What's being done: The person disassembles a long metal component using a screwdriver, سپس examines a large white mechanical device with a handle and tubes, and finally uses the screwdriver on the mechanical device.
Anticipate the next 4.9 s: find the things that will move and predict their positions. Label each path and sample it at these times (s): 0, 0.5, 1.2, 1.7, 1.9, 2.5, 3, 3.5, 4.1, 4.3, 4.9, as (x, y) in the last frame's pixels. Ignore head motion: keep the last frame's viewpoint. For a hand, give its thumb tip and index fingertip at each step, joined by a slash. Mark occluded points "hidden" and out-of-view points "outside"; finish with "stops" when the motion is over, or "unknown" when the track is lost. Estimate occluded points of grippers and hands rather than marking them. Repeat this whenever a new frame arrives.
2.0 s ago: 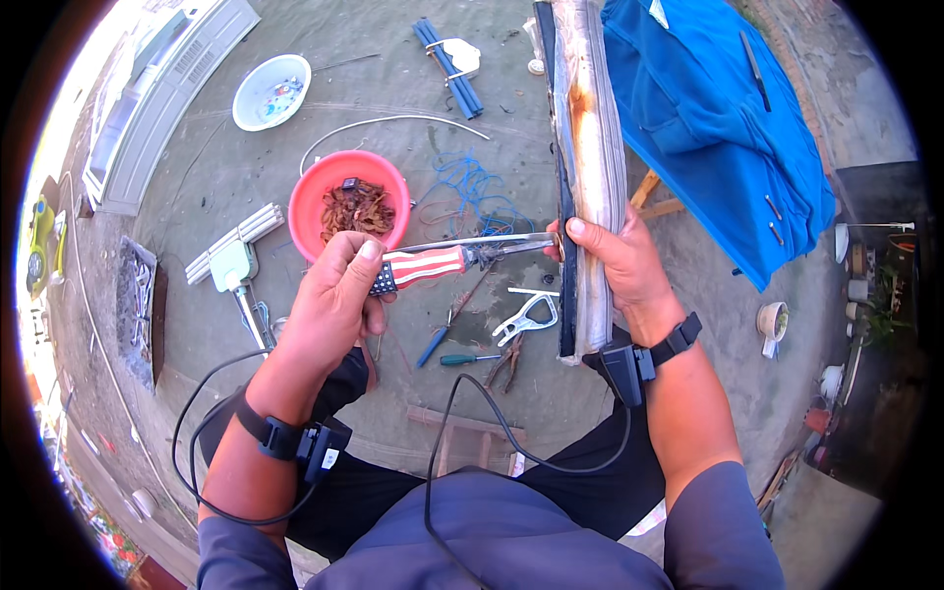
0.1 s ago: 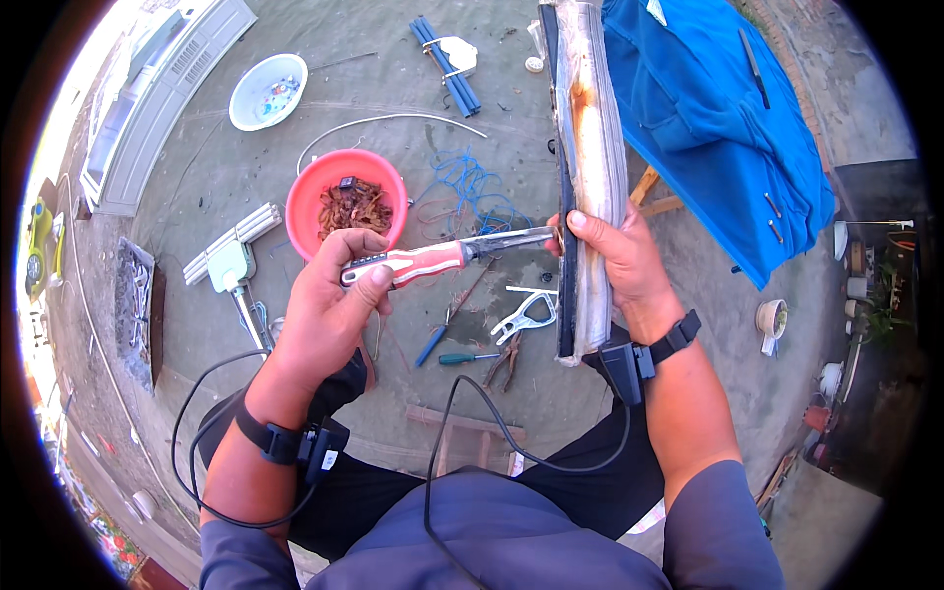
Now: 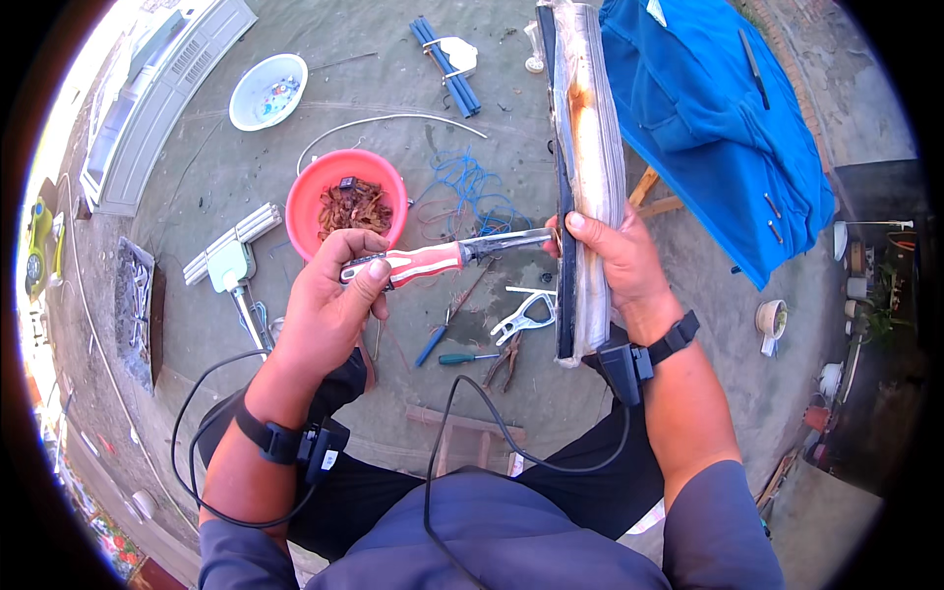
flag-patterned screwdriver: (447, 257) (451, 257) (453, 260) (460, 265) (466, 279) (459, 268) (464, 278) (454, 263) (462, 271) stops
thin metal rod: (487, 236) (473, 237) (503, 240) (501, 238) (478, 258) (508, 249) (495, 253) (515, 244) stops
left hand: (381, 258)/(383, 249) (405, 289)/(385, 246) (392, 272)/(395, 268) (417, 299)/(402, 264) (412, 296)/(421, 297) (395, 278)/(400, 276) (421, 304)/(418, 295) (406, 290)/(390, 260) (395, 269)/(415, 282) (406, 281)/(414, 273) (413, 283)/(413, 264)

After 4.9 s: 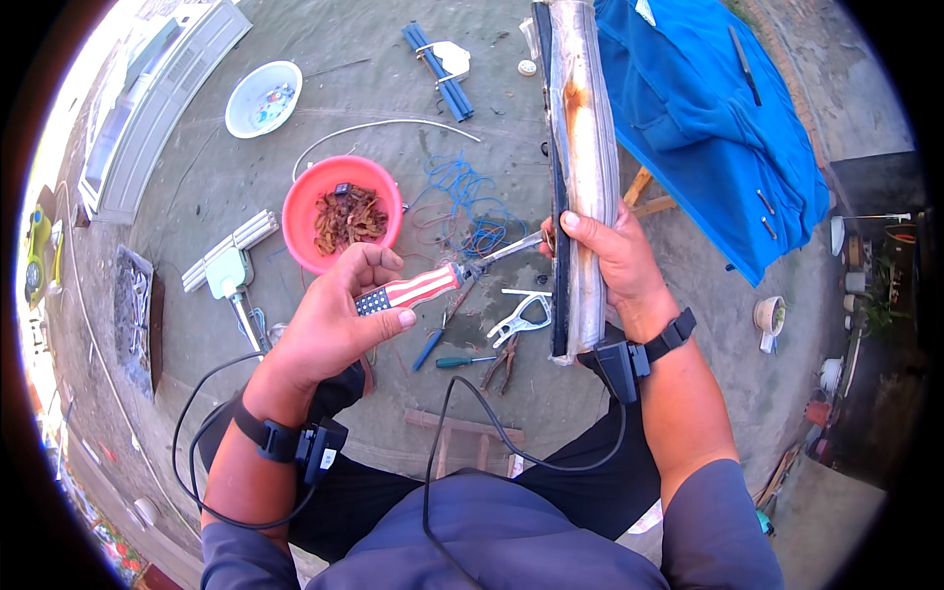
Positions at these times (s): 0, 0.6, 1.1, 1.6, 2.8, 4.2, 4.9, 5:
flag-patterned screwdriver: (445, 277) (450, 277) (490, 274) (481, 262) (476, 263) (468, 259) (477, 255) (478, 254)
rust-stained sponge mop head: (584, 177) (573, 186) (515, 227) stops
thin metal rod: (506, 249) (499, 251) (356, 342) hidden (358, 345) (356, 301) (359, 315) (359, 315)
left hand: (404, 289)/(404, 269) (449, 315)/(442, 291) (478, 290)/(476, 270) (479, 286)/(476, 258) (476, 290)/(471, 253) (478, 291)/(464, 249) (487, 292)/(471, 252) (487, 292)/(471, 252)
right hand: (570, 214)/(560, 196) (556, 219)/(547, 206) (511, 262)/(498, 246) (511, 260)/(495, 239) stops

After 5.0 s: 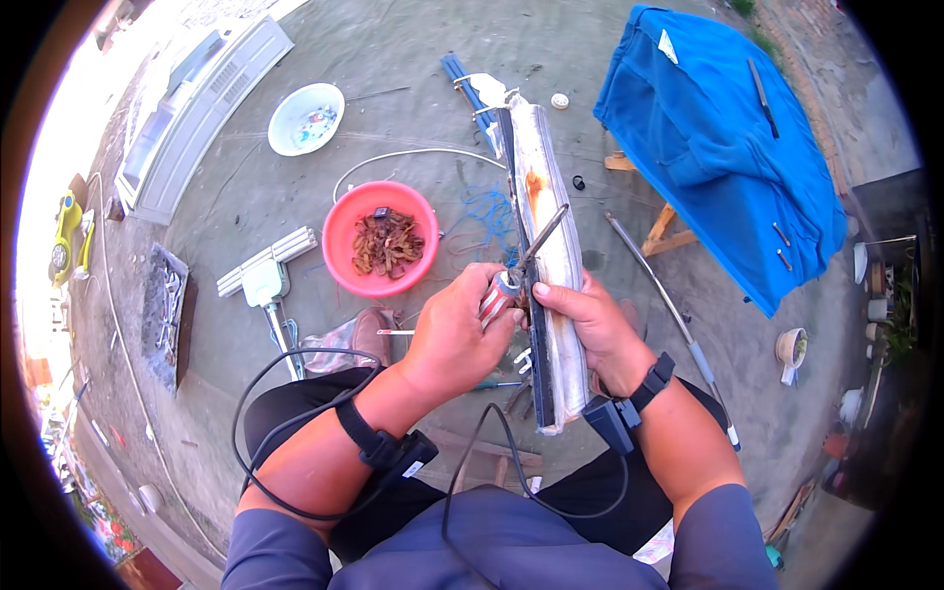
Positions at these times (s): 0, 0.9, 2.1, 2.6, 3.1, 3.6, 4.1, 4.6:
flag-patterned screwdriver: (509, 282) (499, 279) (417, 210) (430, 218) (438, 213) (437, 214) (434, 215) (439, 220)
rust-stained sponge mop head: (546, 258) (548, 261) (591, 233) (551, 233) (538, 251) stops
small metal bracket: hidden hidden (445, 222) (470, 223) (482, 218) (486, 222) (488, 224) (491, 231)
left hand: (515, 317)/(502, 280) (513, 316)/(503, 279) (448, 229)/(441, 208) (469, 230)/(460, 208) (477, 226)/(471, 202) (479, 231)/(466, 199) (480, 234)/(464, 200) (484, 240)/(475, 205)
right hand: (536, 289)/(524, 268) (540, 285)/(525, 272) (577, 260)/(575, 245) (537, 277)/(528, 238) (528, 282)/(513, 265) (528, 284)/(510, 270) (531, 278)/(516, 265) (532, 276)/(516, 264)

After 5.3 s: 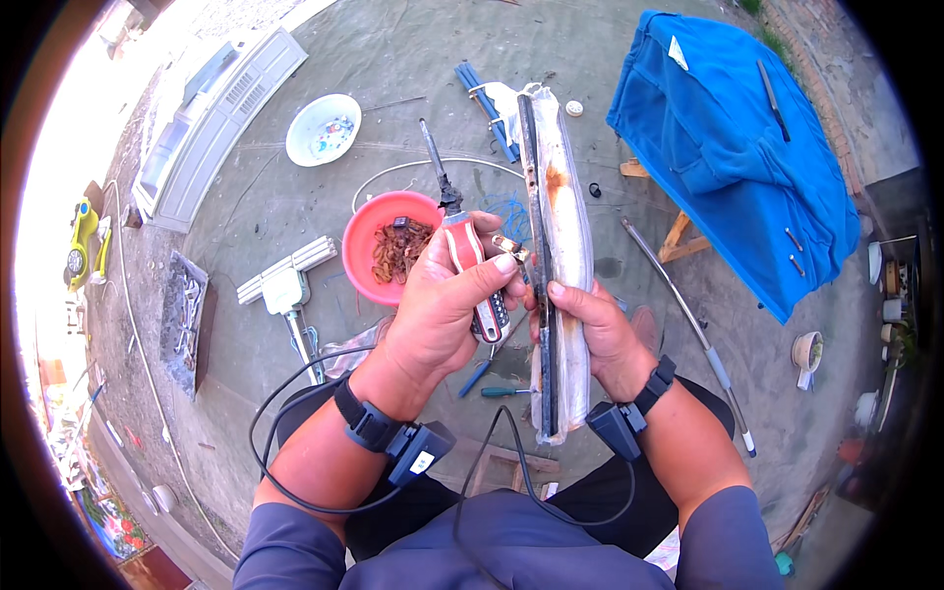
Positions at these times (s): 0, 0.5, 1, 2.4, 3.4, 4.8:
flag-patterned screwdriver: (462, 236) (460, 233) (456, 232) (464, 241) hidden (427, 245)
rust-stained sponge mop head: (562, 261) (558, 265) hidden (560, 262) (596, 249) (589, 252)
small metal bracket: (510, 246) (509, 248) (508, 247) (514, 242) (570, 203) (558, 215)

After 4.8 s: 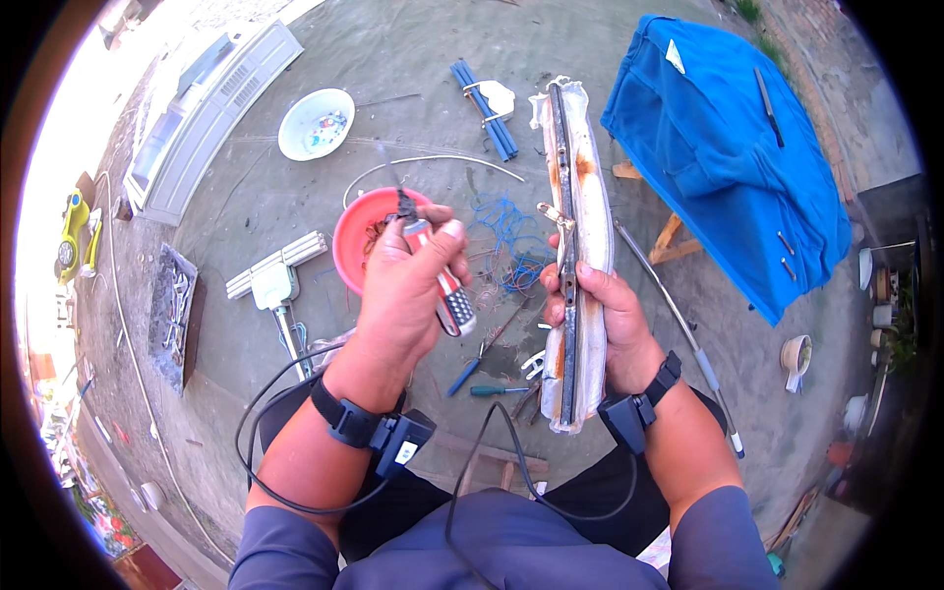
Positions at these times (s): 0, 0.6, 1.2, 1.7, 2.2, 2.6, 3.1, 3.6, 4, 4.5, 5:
flag-patterned screwdriver: (422, 240) (412, 240) (447, 268) (402, 243) (392, 235) (329, 206) (326, 230) (317, 235) (202, 275) (293, 403) (301, 374)
rust-stained sponge mop head: (584, 251) (580, 246) (554, 256) (567, 255) (566, 276) (558, 285) (542, 312) (534, 315) (514, 312) (499, 295) (503, 301)
thin metal rod: hidden (542, 262) (508, 296) (469, 254) (449, 271) (433, 206) (415, 125) stops
small metal bracket: (553, 214) (520, 244) hidden hidden hidden hidden (608, 304) (608, 304) (608, 304) (608, 304) hidden
long-handled white sponge mop: (276, 292) (276, 292) (276, 292) (276, 292) (276, 292) (276, 292) (276, 292) (276, 292) (276, 292) (276, 292) (230, 281)
left hand: (456, 227)/(449, 215) (440, 226)/(440, 218) (485, 278)/(474, 261) (441, 245)/(429, 234) (420, 239)/(412, 225) (356, 190)/(347, 172) (336, 202)/(328, 190) (310, 202)/(309, 191) (198, 248)/(204, 234) (297, 391)/(296, 387) (310, 377)/(305, 377)
right hand: (582, 265)/(555, 243) (566, 275)/(557, 257) (540, 295)/(539, 267) (551, 278)/(558, 259) (560, 272)/(559, 273) (556, 282)/(554, 283) (538, 312)/(540, 310) (525, 321)/(538, 307) (512, 328)/(531, 299) (505, 329)/(525, 299) (517, 338)/(533, 306)

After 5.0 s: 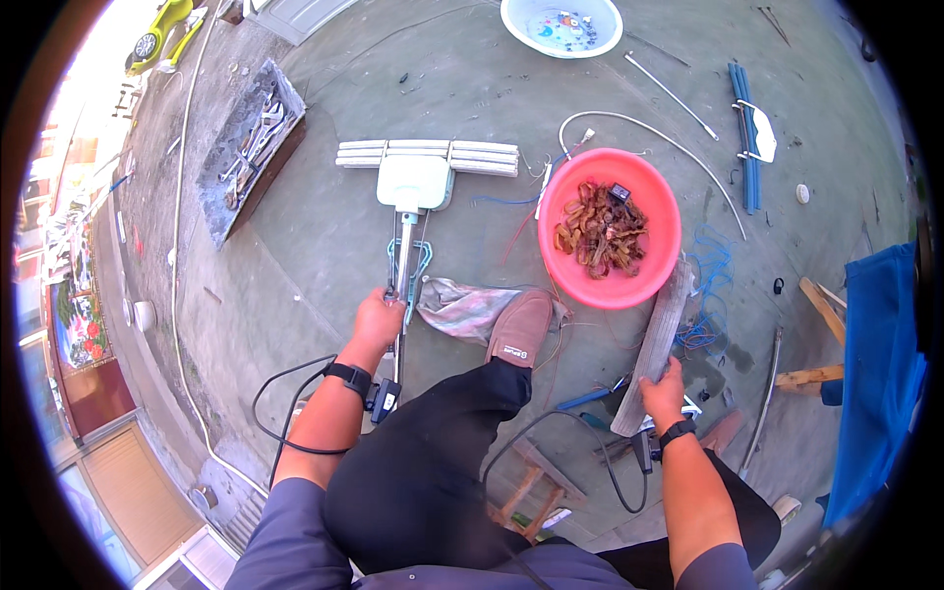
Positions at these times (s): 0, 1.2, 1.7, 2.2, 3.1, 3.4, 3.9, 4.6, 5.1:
flag-patterned screwdriver: (389, 294) (392, 307) (358, 309) (291, 338) (727, 574) outside hidden hidden hidden
long-handled white sponge mop: (411, 201) (409, 199) (399, 231) (418, 252) (770, 518) (732, 507) (729, 455) (746, 501) (729, 461)
left hand: (401, 304)/(393, 298) (411, 323)/(393, 315) (384, 331)/(371, 322) (328, 382)/(310, 353) outside outside/(705, 573) (732, 537)/(753, 517) unknown
right hand: (642, 380)/(672, 357) (663, 370)/(684, 341) (697, 375)/(717, 340) (737, 423)/(768, 375) (711, 498)/(782, 494) (683, 478)/(757, 454) (706, 467)/(744, 444) (701, 474)/(734, 450) (681, 445)/(698, 418)

